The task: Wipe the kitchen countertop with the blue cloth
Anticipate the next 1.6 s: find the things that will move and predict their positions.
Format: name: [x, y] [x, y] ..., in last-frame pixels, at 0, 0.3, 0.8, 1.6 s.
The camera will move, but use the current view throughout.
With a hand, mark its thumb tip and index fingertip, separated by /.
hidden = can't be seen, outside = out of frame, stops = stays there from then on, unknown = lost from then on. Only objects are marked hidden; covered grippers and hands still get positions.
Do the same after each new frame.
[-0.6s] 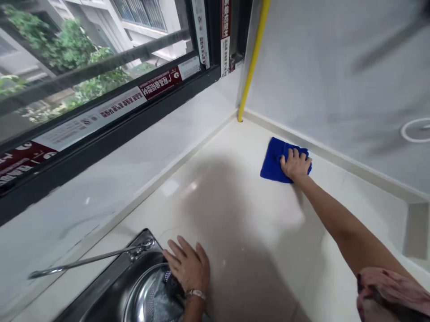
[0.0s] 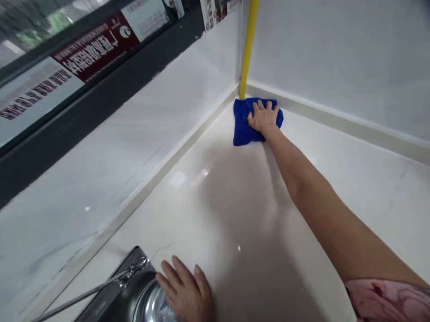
blue cloth: [255, 121] [232, 145] [252, 262] outside
left hand: [195, 267]/[175, 255] [194, 265]/[172, 257] [195, 262]/[176, 253] outside
right hand: [247, 111]/[253, 103] [225, 140]/[227, 126] [244, 255]/[236, 229] outside/[293, 317]

